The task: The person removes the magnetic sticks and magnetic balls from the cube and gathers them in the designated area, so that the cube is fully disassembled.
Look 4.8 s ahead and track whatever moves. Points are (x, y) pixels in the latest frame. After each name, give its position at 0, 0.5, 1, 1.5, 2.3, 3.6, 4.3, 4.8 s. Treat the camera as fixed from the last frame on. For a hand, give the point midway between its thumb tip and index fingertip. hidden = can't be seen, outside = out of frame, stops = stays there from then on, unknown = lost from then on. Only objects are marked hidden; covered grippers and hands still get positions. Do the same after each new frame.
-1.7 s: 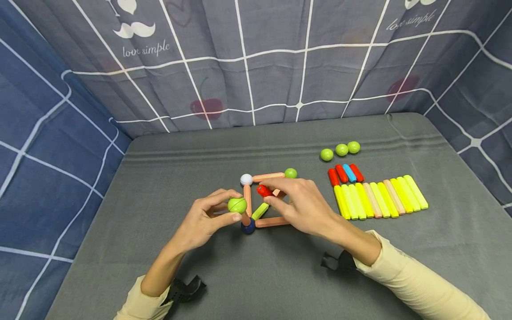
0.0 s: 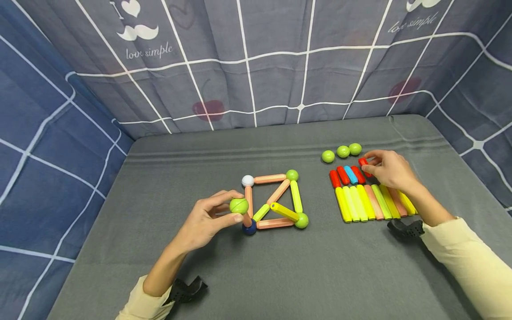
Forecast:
long yellow magnetic stick: (285, 212) (285, 212) (285, 212) (285, 212) (284, 211) (294, 200) (332, 193) (392, 184)
right hand: (364, 163) (363, 166) (364, 167) (362, 163) (288, 217) (294, 209) (330, 191) (390, 178)

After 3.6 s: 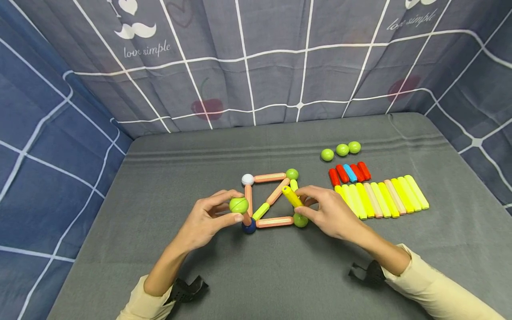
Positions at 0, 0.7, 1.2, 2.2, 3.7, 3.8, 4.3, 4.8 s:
long yellow magnetic stick: (293, 198) (331, 191) (391, 181) (423, 190) (423, 185) stops
green magnetic ball: (238, 205) (239, 205) (240, 204) (241, 205) (245, 204) (245, 205) (248, 206) (256, 205)
left hand: (241, 210) (240, 208) (240, 208) (243, 209) (249, 217) stops
right hand: (293, 208) (329, 190) (389, 176) (430, 180) (265, 200) (251, 205) (241, 214) (248, 213)

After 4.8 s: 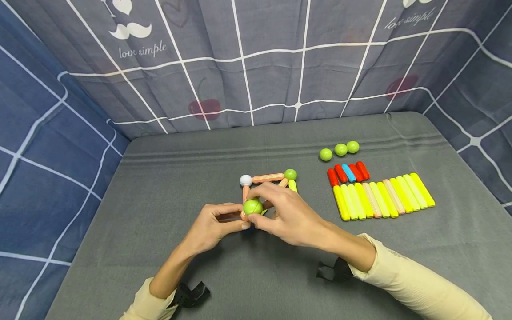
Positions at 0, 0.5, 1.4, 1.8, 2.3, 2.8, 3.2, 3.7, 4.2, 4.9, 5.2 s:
green magnetic ball: (253, 208) (292, 187) (370, 144) (367, 144) stops
long peach magnetic stick: (245, 218) (245, 218) (245, 217) (245, 217) (246, 217) (246, 217) (246, 217) (254, 218) (266, 217) (279, 213) (290, 213)
left hand: (249, 220) (246, 224) (247, 222) (246, 221) (251, 221) (249, 232) (249, 232) (250, 220) stops
right hand: (246, 215) (286, 190) (369, 141) (366, 142) (369, 135) (324, 155) (260, 198) (252, 221) (270, 220) (283, 211) (293, 205)

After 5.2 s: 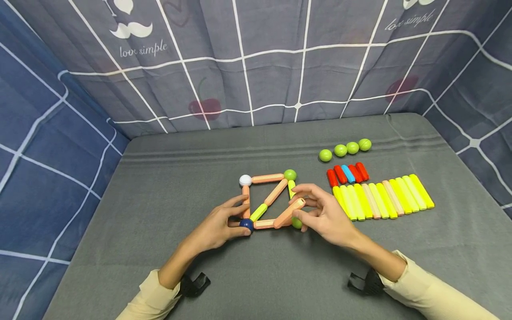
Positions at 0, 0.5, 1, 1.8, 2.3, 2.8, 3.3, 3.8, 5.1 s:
long peach magnetic stick: (289, 213) (305, 212) (330, 204) (424, 177) (429, 190) stops
right hand: (292, 205) (305, 200) (329, 191) (421, 165) (431, 178) (433, 176) (369, 189) (295, 226) (296, 224)

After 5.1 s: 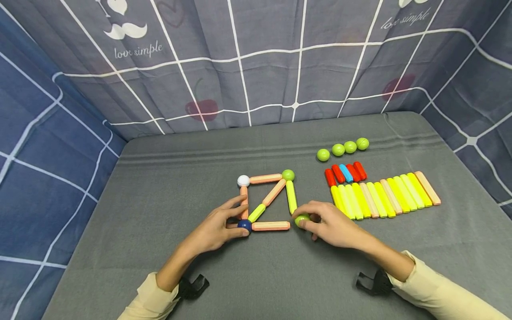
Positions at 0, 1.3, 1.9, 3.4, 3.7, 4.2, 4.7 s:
green magnetic ball: (302, 221) (308, 158) stops
long lime-yellow magnetic stick: (291, 196) (291, 196) (291, 196) (293, 200) (293, 201) (305, 204) (339, 205)
right hand: (294, 225) (306, 155) (296, 165) (287, 193) (286, 194) (298, 196) (332, 197)

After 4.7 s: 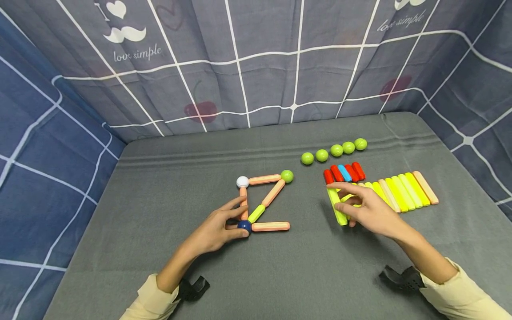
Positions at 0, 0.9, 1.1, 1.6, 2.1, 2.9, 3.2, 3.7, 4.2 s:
long lime-yellow magnetic stick: (338, 205) (435, 181) (434, 185) stops
long peach magnetic stick: (270, 227) (270, 227) (270, 227) (270, 227) (270, 227) (270, 227) (271, 228) (269, 231) (268, 237)
right hand: (330, 198) (439, 167) (438, 175) (437, 176) (416, 170) (296, 225) (271, 232) (264, 235) (261, 241)

